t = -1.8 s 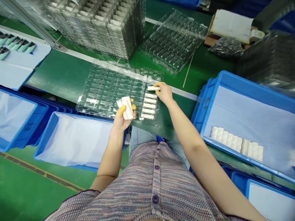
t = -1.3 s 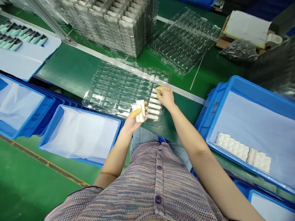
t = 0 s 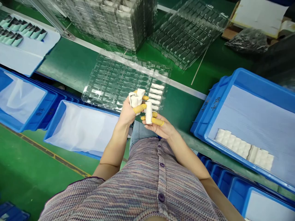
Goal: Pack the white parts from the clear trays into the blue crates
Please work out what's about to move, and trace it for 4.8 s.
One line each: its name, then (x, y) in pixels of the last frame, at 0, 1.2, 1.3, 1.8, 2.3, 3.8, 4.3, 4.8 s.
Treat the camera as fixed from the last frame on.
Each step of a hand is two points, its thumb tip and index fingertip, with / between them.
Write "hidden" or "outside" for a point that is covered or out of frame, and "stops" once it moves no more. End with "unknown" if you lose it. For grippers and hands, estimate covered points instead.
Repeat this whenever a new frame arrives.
bunch of white plastic parts: (136, 99) (131, 104) (131, 106) (133, 104) (130, 100) stops
white plastic part: (148, 113) (163, 78) (160, 80) stops
white plastic part: hidden hidden hidden (142, 103) (142, 106) (143, 104) (139, 107) (161, 73)
left hand: (148, 106)/(142, 94) (135, 103)/(134, 93) (135, 105)/(134, 96) (140, 107)/(140, 100) (142, 101)/(137, 96) (143, 102)/(140, 95) (138, 101)/(140, 96) (132, 96)/(133, 95)
right hand: (149, 118)/(148, 117) (166, 82)/(165, 77) (165, 83)/(163, 79) (146, 91)/(146, 95) (146, 111)/(146, 108) (144, 116)/(149, 115) (146, 115)/(146, 114) (166, 78)/(165, 73)

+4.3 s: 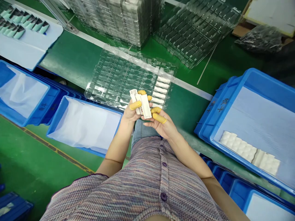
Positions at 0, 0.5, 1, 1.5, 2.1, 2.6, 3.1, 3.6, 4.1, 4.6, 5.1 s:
bunch of white plastic parts: (137, 100) (135, 100) (139, 102) (146, 106) (148, 106) (145, 108) (141, 100) (140, 105) (141, 104) (134, 99) (136, 100)
white plastic part: (146, 107) (167, 71) (165, 75) stops
white plastic part: hidden hidden hidden (149, 113) (159, 108) (159, 104) (152, 108) (150, 103) (149, 107) (173, 70) (167, 68)
left hand: (144, 100)/(145, 94) (137, 94)/(138, 93) (143, 98)/(141, 96) (147, 94)/(151, 99) (152, 98)/(150, 98) (154, 103)/(150, 97) (151, 99)/(148, 96) (149, 99)/(147, 97) (144, 102)/(148, 101) (137, 93)/(134, 90) (140, 95)/(137, 92)
right hand: (153, 115)/(152, 114) (172, 77)/(171, 71) (159, 81)/(155, 79) (147, 112)/(147, 105) (158, 103)/(158, 94) (159, 106)/(161, 98) (156, 114)/(150, 110) (151, 113)/(155, 112) (156, 113)/(153, 112) (171, 77)/(175, 73) (172, 70)/(167, 70)

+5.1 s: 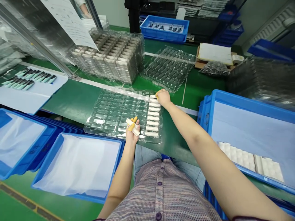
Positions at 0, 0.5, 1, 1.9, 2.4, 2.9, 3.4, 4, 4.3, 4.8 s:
white plastic part: hidden (142, 128) (139, 126) (140, 128) (145, 131) (143, 131) (140, 133) (135, 132) hidden hidden
white plastic part: hidden hidden (135, 135) (132, 133) (136, 133) (135, 134) (131, 134) (121, 129) (133, 133) (141, 132)
left hand: (135, 121)/(132, 119) (145, 129)/(140, 123) (138, 125)/(135, 119) (138, 126)/(135, 119) (144, 128)/(141, 119) (144, 129)/(143, 120) (136, 128)/(138, 119) (114, 122)/(114, 123) (128, 128)/(128, 124) (145, 134)/(144, 130)
right hand: (158, 97)/(155, 97) (146, 126)/(144, 127) (145, 124)/(145, 121) (147, 117)/(143, 125) (148, 134)/(151, 134) (145, 136)/(150, 134) (146, 138)/(145, 135) (139, 135)/(138, 136) (139, 132)/(135, 135) (147, 131)/(149, 129)

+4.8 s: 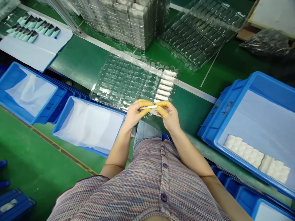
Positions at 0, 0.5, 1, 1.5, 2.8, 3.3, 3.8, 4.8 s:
white plastic part: (148, 107) (149, 106) (149, 107) (149, 106) (144, 103) (146, 105) (148, 107) (148, 107)
bunch of white plastic parts: (274, 169) (274, 169) (274, 169) (274, 169) (274, 169) (274, 169) (274, 169) (282, 173)
left hand: (152, 109)/(152, 105) (152, 105)/(149, 104) (152, 106)/(147, 106) (149, 104)/(151, 97) (137, 102)/(135, 93) (154, 126)/(154, 106) (176, 142)/(171, 114) (184, 128)/(184, 116)
right hand: (156, 107)/(157, 105) (153, 110)/(152, 111) (150, 112)/(149, 112) (151, 112)/(151, 109) (149, 105)/(146, 104) (154, 108)/(149, 99) (165, 133)/(167, 123) (273, 175)/(283, 169)

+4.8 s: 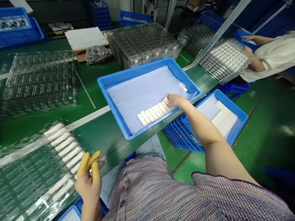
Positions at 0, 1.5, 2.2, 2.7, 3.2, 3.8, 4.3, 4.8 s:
bunch of white plastic parts: (169, 102) (142, 118) (135, 136) (132, 137) (137, 132) (110, 143) (77, 160) (47, 192)
white plastic part: (183, 87) (183, 87) (186, 85) (187, 84) (140, 127) hidden hidden hidden
left hand: (96, 162)/(88, 153) (135, 126)/(133, 118) (136, 129)/(138, 128) (135, 131)/(134, 129) (141, 129)/(138, 124) (114, 142)/(114, 135) (77, 164)/(86, 160) (57, 185)/(46, 180)
right hand: (169, 106)/(169, 99) (147, 126)/(145, 125) (186, 90)/(186, 88) (188, 90)/(194, 81) (148, 135)/(145, 125) (164, 109)/(163, 104) (91, 151)/(86, 149) (57, 182)/(47, 183)

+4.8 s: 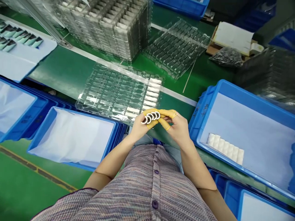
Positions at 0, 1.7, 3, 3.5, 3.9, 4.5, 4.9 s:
bunch of white plastic parts: (151, 117) hidden (125, 116) (122, 116) (118, 115) (116, 116) (119, 115)
white plastic part: hidden hidden (135, 117) (129, 120) (134, 113) (133, 104) (133, 105)
left hand: (159, 121)/(155, 111) (136, 131)/(142, 102) (131, 116)/(131, 110) (124, 114)/(130, 111) (121, 112)/(123, 108) (115, 110)/(116, 105) (118, 109)/(120, 105)

